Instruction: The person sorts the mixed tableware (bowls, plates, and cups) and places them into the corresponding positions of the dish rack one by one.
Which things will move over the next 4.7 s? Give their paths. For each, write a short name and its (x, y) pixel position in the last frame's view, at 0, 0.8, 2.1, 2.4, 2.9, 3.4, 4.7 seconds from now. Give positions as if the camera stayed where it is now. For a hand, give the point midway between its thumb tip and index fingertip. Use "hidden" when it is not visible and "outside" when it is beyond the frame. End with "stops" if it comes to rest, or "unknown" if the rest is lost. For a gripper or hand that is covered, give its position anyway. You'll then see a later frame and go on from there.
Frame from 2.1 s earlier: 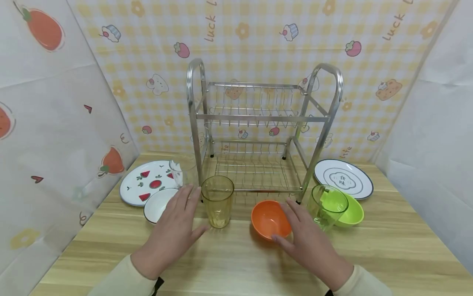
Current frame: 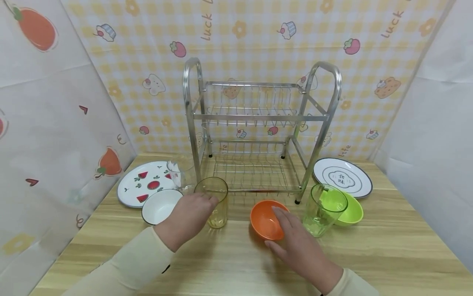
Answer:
yellow translucent cup: (214, 203) (207, 201) (225, 184) (230, 182) (237, 179) (241, 177) (243, 174)
left hand: (202, 209) (198, 215) (204, 200) (207, 197) (212, 195) (217, 194) (219, 193)
right hand: (267, 227) (267, 223) (259, 196) (257, 191) (252, 185) (255, 176) (254, 170)

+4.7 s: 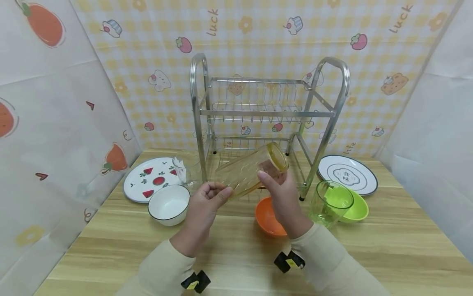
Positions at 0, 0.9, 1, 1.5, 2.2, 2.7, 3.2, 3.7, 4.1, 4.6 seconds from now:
yellow translucent cup: (250, 170) (249, 163) (247, 162) (239, 160) (232, 156) (227, 155) (227, 159) stops
left hand: (225, 189) (192, 159) (191, 154) (193, 132) (202, 130) (202, 133) stops
right hand: (260, 167) (256, 156) (253, 156) (241, 153) (232, 149) (227, 147) (224, 153) stops

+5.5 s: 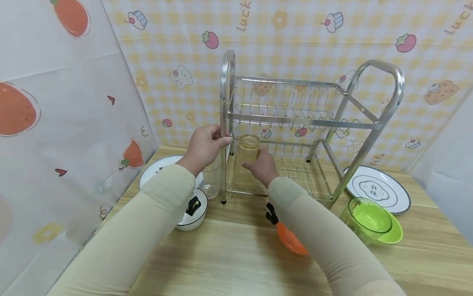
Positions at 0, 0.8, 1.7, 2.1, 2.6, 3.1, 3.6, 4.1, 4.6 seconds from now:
yellow translucent cup: (246, 159) (249, 153) (248, 149) (247, 148) stops
right hand: (245, 158) (246, 152) (247, 149) (247, 146) (249, 143) (248, 143) (250, 140) stops

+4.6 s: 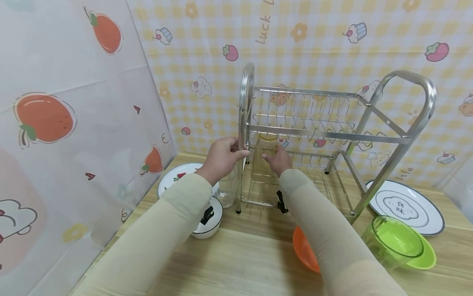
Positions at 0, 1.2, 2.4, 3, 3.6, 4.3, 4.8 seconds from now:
left hand: (245, 152) (245, 152) (244, 153) (224, 161) (217, 176) (206, 172) (210, 172)
right hand: (268, 149) (285, 149) (297, 175) (307, 192) (311, 217) (317, 234) (315, 238)

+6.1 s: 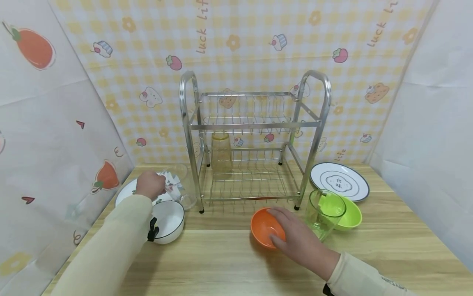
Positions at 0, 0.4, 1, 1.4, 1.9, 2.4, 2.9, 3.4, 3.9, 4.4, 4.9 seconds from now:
clear colorless cup: (180, 187) (173, 183) (164, 184) (168, 194) (182, 209) (205, 211) (215, 209) (228, 213) (237, 219) (241, 220) (244, 216)
left hand: (158, 185) (149, 181) (138, 184) (139, 195) (156, 206) (177, 206) (189, 203) (204, 204) (214, 212) (216, 215) (217, 216)
right hand: (266, 224) (267, 225) (266, 223) (265, 222) (265, 217) (264, 211) (249, 211) (248, 204) (251, 198) (254, 197) (255, 194)

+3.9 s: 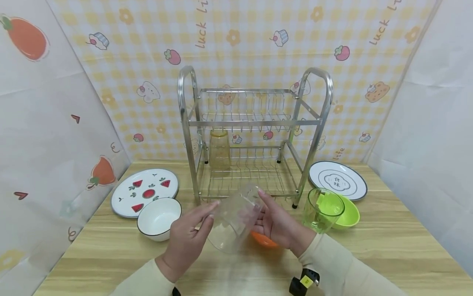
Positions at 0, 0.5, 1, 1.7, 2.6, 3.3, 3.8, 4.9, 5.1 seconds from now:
clear colorless cup: (235, 218) (239, 219) (242, 214) (244, 204) (246, 196) (249, 178) (248, 173) (248, 169) (247, 169)
left hand: (212, 211) (214, 213) (215, 214) (204, 211) (179, 175) (182, 158) (185, 156) (192, 156) (193, 156)
right hand: (250, 196) (252, 195) (254, 192) (260, 183) (261, 178) (260, 167) (254, 160) (250, 158) (248, 157)

